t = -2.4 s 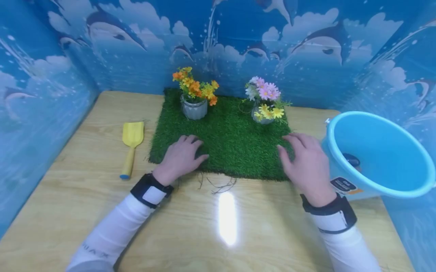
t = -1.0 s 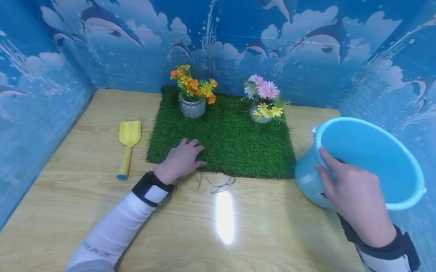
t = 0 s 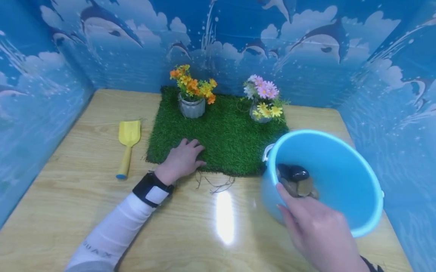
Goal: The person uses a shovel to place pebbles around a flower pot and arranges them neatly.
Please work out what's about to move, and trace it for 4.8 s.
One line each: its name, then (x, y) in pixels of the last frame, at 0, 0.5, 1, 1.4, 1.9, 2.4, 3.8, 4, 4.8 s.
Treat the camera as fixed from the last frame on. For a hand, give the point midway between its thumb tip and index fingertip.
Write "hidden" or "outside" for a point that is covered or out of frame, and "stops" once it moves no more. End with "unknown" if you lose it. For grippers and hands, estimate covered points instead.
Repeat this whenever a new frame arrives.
light blue plastic bucket: (322, 182) (278, 178) (229, 176) (219, 176) stops
yellow toy shovel: (129, 144) (129, 144) (129, 144) (129, 144) (129, 144) (133, 139) (134, 111) (140, 103) (186, 126)
black triangular pebble: (298, 173) (259, 169) (217, 167) (206, 167) stops
long tan pebble: (305, 187) (268, 180) (228, 174) (219, 173) stops
round dark gray pebble: hidden (262, 203) (229, 201) (223, 200) stops
left hand: (204, 156) (204, 156) (199, 151) (197, 154) (160, 127) (143, 129) (133, 98) (123, 90) (144, 128)
right hand: (277, 200) (242, 220) (205, 236) (203, 237) (203, 239) (203, 240) (203, 233) (206, 228) (237, 169)

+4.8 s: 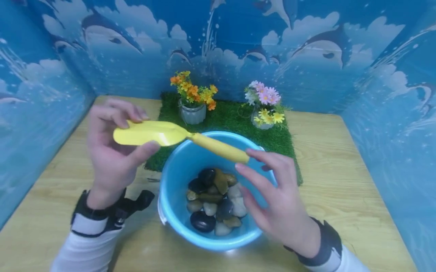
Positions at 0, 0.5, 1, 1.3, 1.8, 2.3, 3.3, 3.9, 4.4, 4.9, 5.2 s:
yellow toy shovel: (181, 135) (215, 154) (231, 149) (232, 145) (230, 144) (225, 152) (254, 153) (224, 147) (229, 157) (222, 165) (222, 167)
left hand: (140, 136) (182, 159) (204, 170) (185, 174) (176, 214) (170, 211) stops
right hand: (237, 179) (247, 165) (262, 151) (262, 151) (260, 152) (250, 155) (291, 154) (257, 151) (260, 161) (249, 169) (248, 172)

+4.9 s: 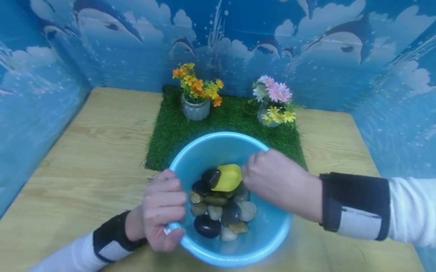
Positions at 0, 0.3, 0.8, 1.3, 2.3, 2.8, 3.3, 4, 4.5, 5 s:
yellow toy shovel: (236, 175) (234, 178) (224, 189) (218, 194) (233, 196) (241, 177) (245, 121) (209, 124) (202, 127) (213, 116)
black triangular pebble: (211, 178) (206, 179) (194, 195) (189, 200) (225, 215) (229, 188) (231, 122) (196, 121) (195, 123) (194, 125)
left hand: (174, 228) (176, 228) (179, 229) (179, 224) (182, 215) (184, 215) (183, 218) stops
right hand: (261, 175) (259, 178) (248, 186) (239, 188) (251, 181) (259, 161) (269, 115) (223, 123) (216, 125) (232, 120)

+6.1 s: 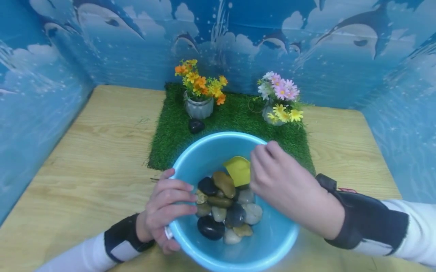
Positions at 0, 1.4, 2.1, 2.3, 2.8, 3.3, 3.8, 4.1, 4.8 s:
yellow toy shovel: (242, 170) (226, 188) (249, 205) (255, 190) (246, 116) (228, 119) (230, 127) (238, 124) (238, 168)
long tan pebble: (224, 184) (209, 193) (229, 221) (232, 203) (229, 115) (215, 118) (213, 121) (213, 125) (213, 125)
right hand: (270, 167) (256, 167) (270, 188) (278, 174) (268, 118) (243, 121) (246, 127) (260, 125) (255, 149)

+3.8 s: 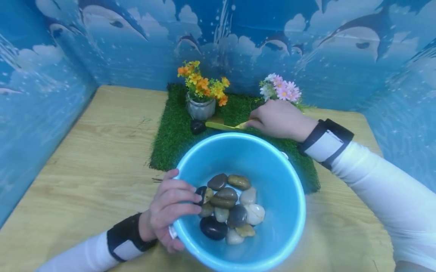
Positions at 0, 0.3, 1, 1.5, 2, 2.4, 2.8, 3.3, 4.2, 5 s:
yellow toy shovel: (232, 128) (240, 125) (241, 169) (236, 177) (233, 184) (232, 197) (237, 200) (246, 181) (253, 117) (249, 104)
dark olive-brown pebble: (226, 196) (226, 196) (226, 196) (226, 196) (220, 206) (220, 220) (218, 234) (217, 210) (231, 113) (222, 114)
right hand: (248, 128) (262, 126) (257, 149) (251, 160) (248, 168) (245, 177) (250, 182) (269, 159) (271, 118) (264, 104)

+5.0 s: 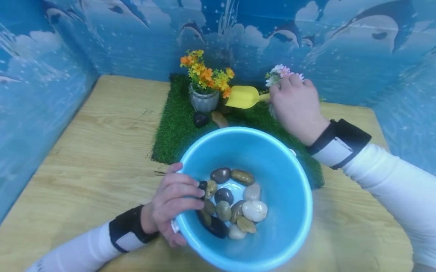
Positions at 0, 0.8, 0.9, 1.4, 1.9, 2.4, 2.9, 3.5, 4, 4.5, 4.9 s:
yellow toy shovel: (255, 97) (248, 160) (243, 170) (239, 180) (236, 196) (239, 196) (246, 178) (263, 132) (257, 108) (252, 107) (246, 106)
round dark gray pebble: (224, 196) (224, 196) (224, 196) (224, 196) (220, 211) (219, 219) (225, 207) (230, 146) (232, 106) (230, 104) (220, 107)
right hand: (271, 97) (272, 147) (264, 153) (258, 160) (248, 176) (251, 178) (265, 161) (285, 121) (279, 107) (268, 108) (259, 106)

